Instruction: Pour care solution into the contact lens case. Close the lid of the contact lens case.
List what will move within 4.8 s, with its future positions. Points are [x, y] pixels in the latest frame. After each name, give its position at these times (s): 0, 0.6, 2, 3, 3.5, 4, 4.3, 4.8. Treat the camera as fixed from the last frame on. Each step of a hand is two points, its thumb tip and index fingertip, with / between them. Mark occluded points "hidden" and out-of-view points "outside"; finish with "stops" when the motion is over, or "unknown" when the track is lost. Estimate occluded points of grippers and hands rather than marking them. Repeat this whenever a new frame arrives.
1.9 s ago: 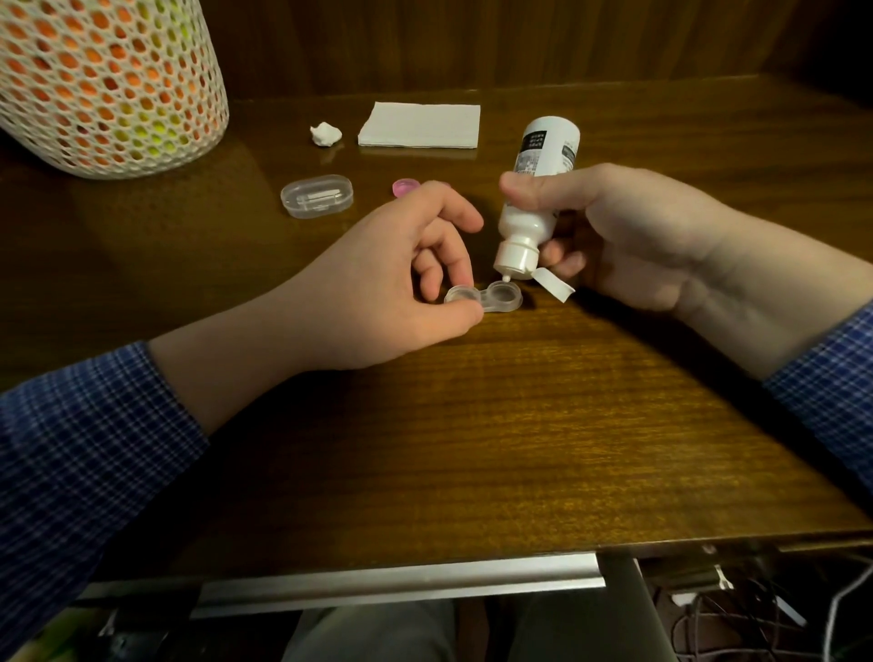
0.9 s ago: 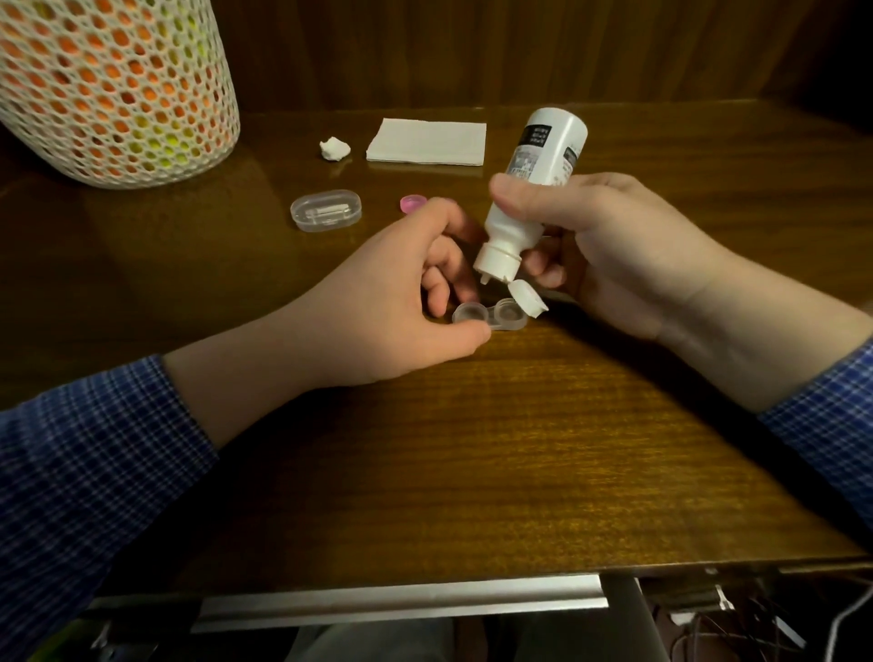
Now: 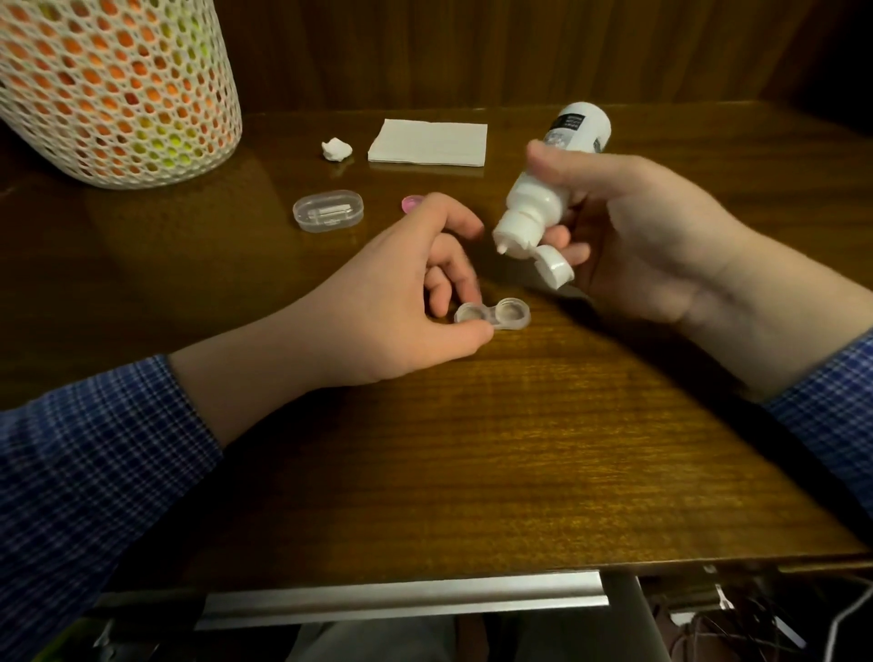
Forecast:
white care solution bottle: [554, 175] [567, 141] [560, 167] [835, 170] [850, 168] [853, 181] stops
left hand: [495, 335]/[492, 238] [517, 232]/[479, 132] [459, 166]/[478, 110] [854, 146]/outside [867, 197]/outside [602, 24]/outside [445, 280]/[450, 214] [500, 342]/[493, 222]
right hand: [521, 156]/[519, 190] [583, 93]/[523, 125] [533, 166]/[555, 149] [790, 188]/[855, 157] [799, 194]/outside [782, 170]/[834, 108] [545, 226]/[546, 186] [427, 215]/[446, 168]

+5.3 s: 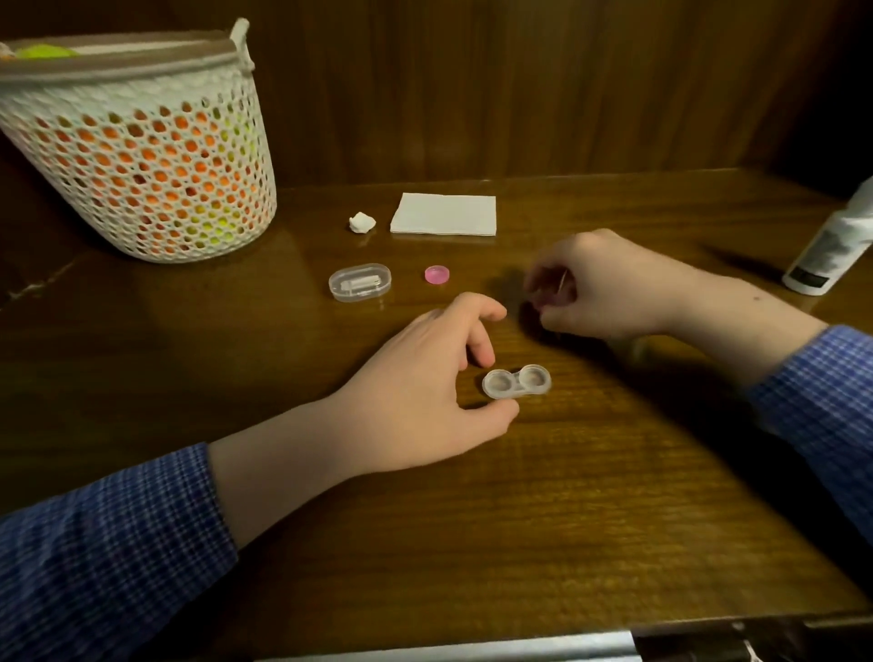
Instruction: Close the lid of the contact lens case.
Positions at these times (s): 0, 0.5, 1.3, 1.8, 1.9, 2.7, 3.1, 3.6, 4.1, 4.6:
pink lens case cap: [548, 296] [565, 319] [539, 372] [541, 378] stops
left hand: [519, 401]/[514, 307] [518, 399]/[517, 307] [520, 395]/[514, 316] [520, 398]/[515, 318] [520, 398]/[515, 318] [518, 397]/[514, 324] stops
right hand: [531, 313]/[519, 291] [560, 330]/[556, 308] [542, 395]/[541, 383] [540, 397]/[529, 379] [541, 397]/[530, 381] [546, 394]/[528, 375] [547, 395]/[530, 378] [544, 403]/[534, 383] stops

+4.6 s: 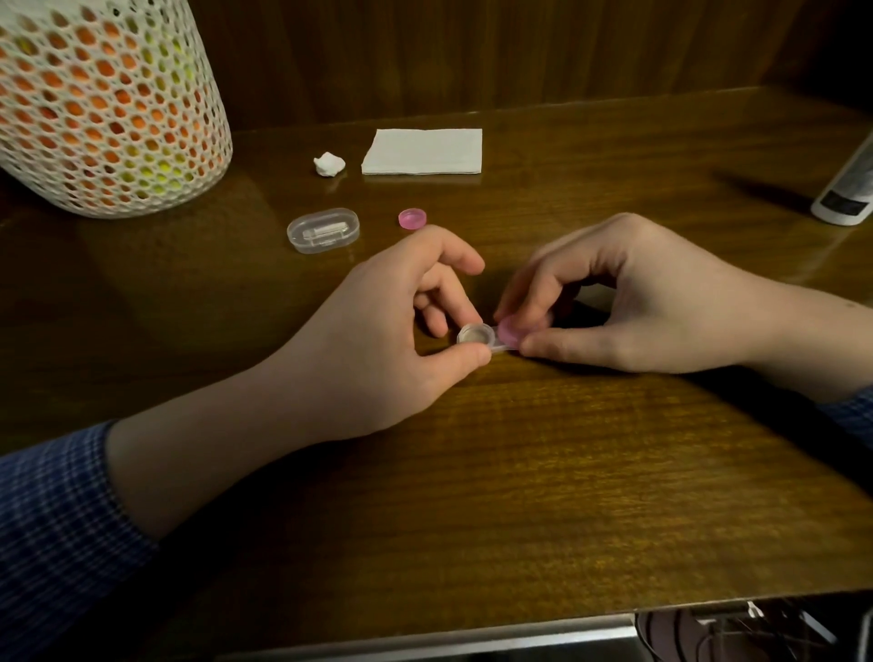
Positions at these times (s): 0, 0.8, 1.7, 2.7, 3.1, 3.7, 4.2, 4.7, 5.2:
two-well contact lens case: [495, 337] [495, 337] [495, 336] [493, 337] [487, 329] [480, 333] [454, 328] [389, 313] [390, 314]
pink lens case cap: [516, 329] [515, 330] [515, 331] [513, 327] [492, 310] [462, 318] [435, 322] [370, 311] [370, 311]
left hand: [496, 353]/[492, 269] [494, 351]/[486, 276] [489, 355]/[481, 291] [479, 368]/[489, 268] [450, 338]/[469, 267] [476, 342]/[470, 262] [453, 336]/[454, 260] [391, 323]/[394, 309] [389, 324]/[396, 311]
right hand: [526, 354]/[516, 341] [524, 355]/[519, 341] [520, 356]/[525, 340] [516, 349]/[505, 331] [529, 325]/[509, 311] [480, 365]/[465, 284] [461, 344]/[435, 277] [437, 226]/[439, 195] [410, 233]/[402, 222]

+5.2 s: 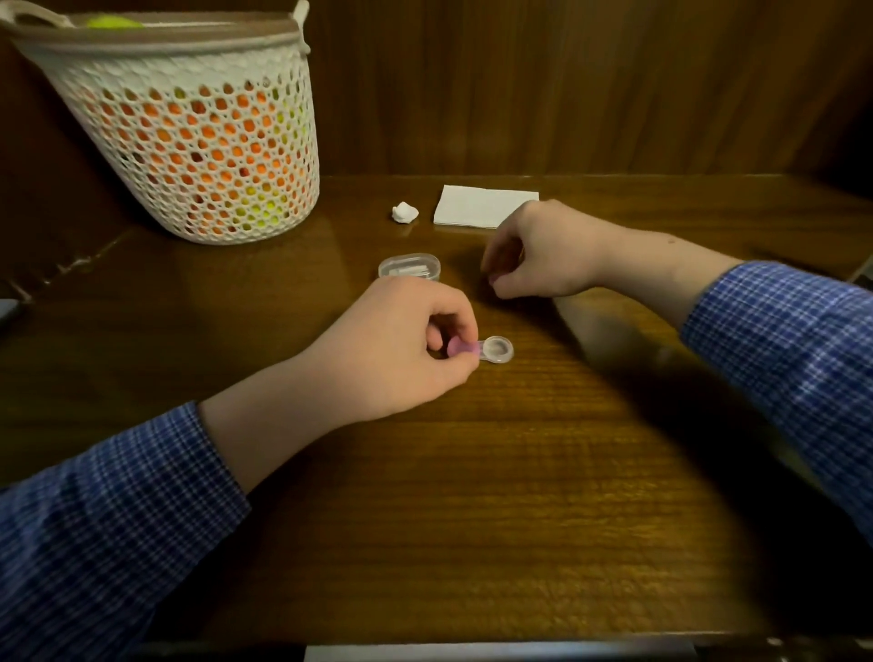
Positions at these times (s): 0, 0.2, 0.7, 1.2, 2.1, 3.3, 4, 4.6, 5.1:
two-well contact lens case: [480, 351] [489, 355] [508, 367] stops
pink lens case cap: [462, 347] [471, 352] [489, 363] [488, 364] [489, 363] [497, 367] stops
pink lens case cap: [492, 278] [535, 296] [526, 341] [525, 359] stops
left hand: [478, 360]/[487, 349] [485, 367]/[495, 358] [504, 383]/[513, 371] [502, 383]/[509, 370] [500, 383]/[510, 371] [502, 375]/[512, 363] stops
right hand: [485, 280]/[477, 269] [530, 307]/[518, 295] [531, 363]/[534, 349] [528, 380]/[528, 365] [526, 379]/[517, 362] [525, 382]/[515, 372] [530, 380]/[515, 372] [522, 381]/[495, 346] [516, 379]/[493, 349]

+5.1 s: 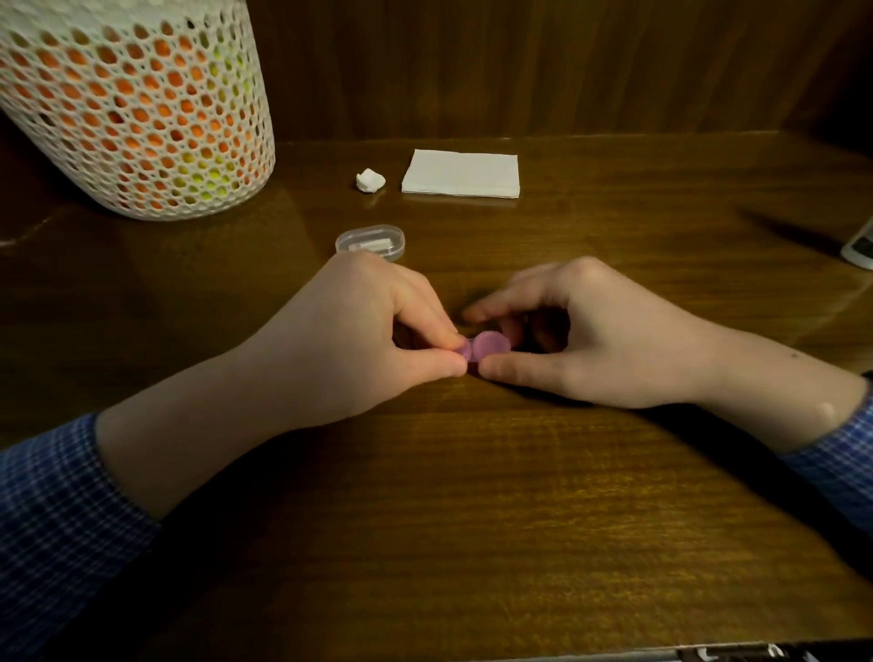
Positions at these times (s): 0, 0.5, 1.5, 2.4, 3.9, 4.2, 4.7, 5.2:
two-well contact lens case: [472, 352] [471, 353] [469, 353] [470, 351] [470, 351] [472, 353] [481, 273] [486, 278]
pink lens case cap: [461, 349] [461, 350] [449, 352] [449, 352] [449, 352] [451, 351] [463, 272] [466, 275]
pink lens case cap: [491, 345] [489, 348] [487, 344] [488, 344] [488, 344] [491, 347] [498, 272] [501, 276]
clear plastic hinged box: [370, 243] [370, 243] [362, 250] [478, 258] [438, 234] [451, 253] [480, 273] [487, 275]
left hand: [469, 360]/[478, 347] [468, 361]/[476, 348] [404, 248]/[414, 239] [487, 270]/[499, 241] [431, 263]/[408, 192] [436, 289]/[416, 212] [467, 313]/[451, 218] [476, 311]/[470, 223]
right hand: [477, 364]/[456, 330] [484, 364]/[460, 344] [473, 363]/[450, 313] [517, 261]/[499, 239] [504, 340]/[501, 311] [495, 367]/[485, 344] [509, 269]/[489, 264] [497, 286]/[497, 273]

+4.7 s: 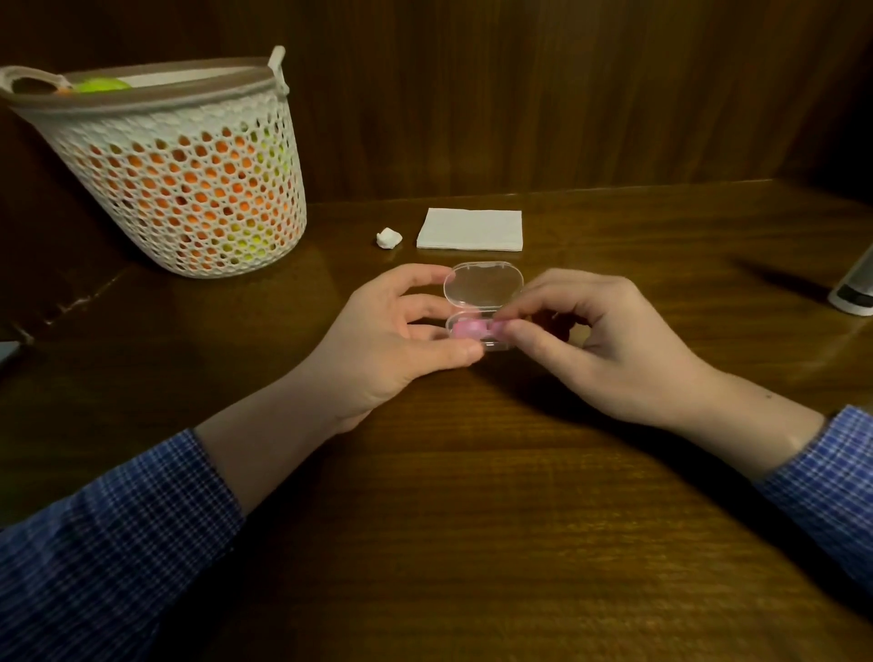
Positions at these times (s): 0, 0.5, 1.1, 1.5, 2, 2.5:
two-well contact lens case: [482, 329] [486, 332] [495, 327] [485, 338] [405, 286] [383, 285]
pink lens case cap: [467, 328] [469, 329] [478, 324] [471, 335] [392, 287] [372, 284]
pink lens case cap: [496, 328] [499, 331] [510, 326] [500, 337] [417, 284] [396, 283]
clear plastic hinged box: [483, 326] [487, 329] [495, 324] [485, 335] [405, 285] [383, 282]
left hand: [471, 362]/[457, 278] [478, 361]/[473, 283] [474, 340]/[488, 306] [476, 349]/[481, 319] [415, 298]/[411, 276] [376, 295]/[386, 272]
right hand: [505, 326]/[489, 320] [495, 340]/[495, 329] [521, 313]/[504, 308] [512, 336]/[496, 316] [500, 338]/[490, 317] [504, 337]/[493, 319]

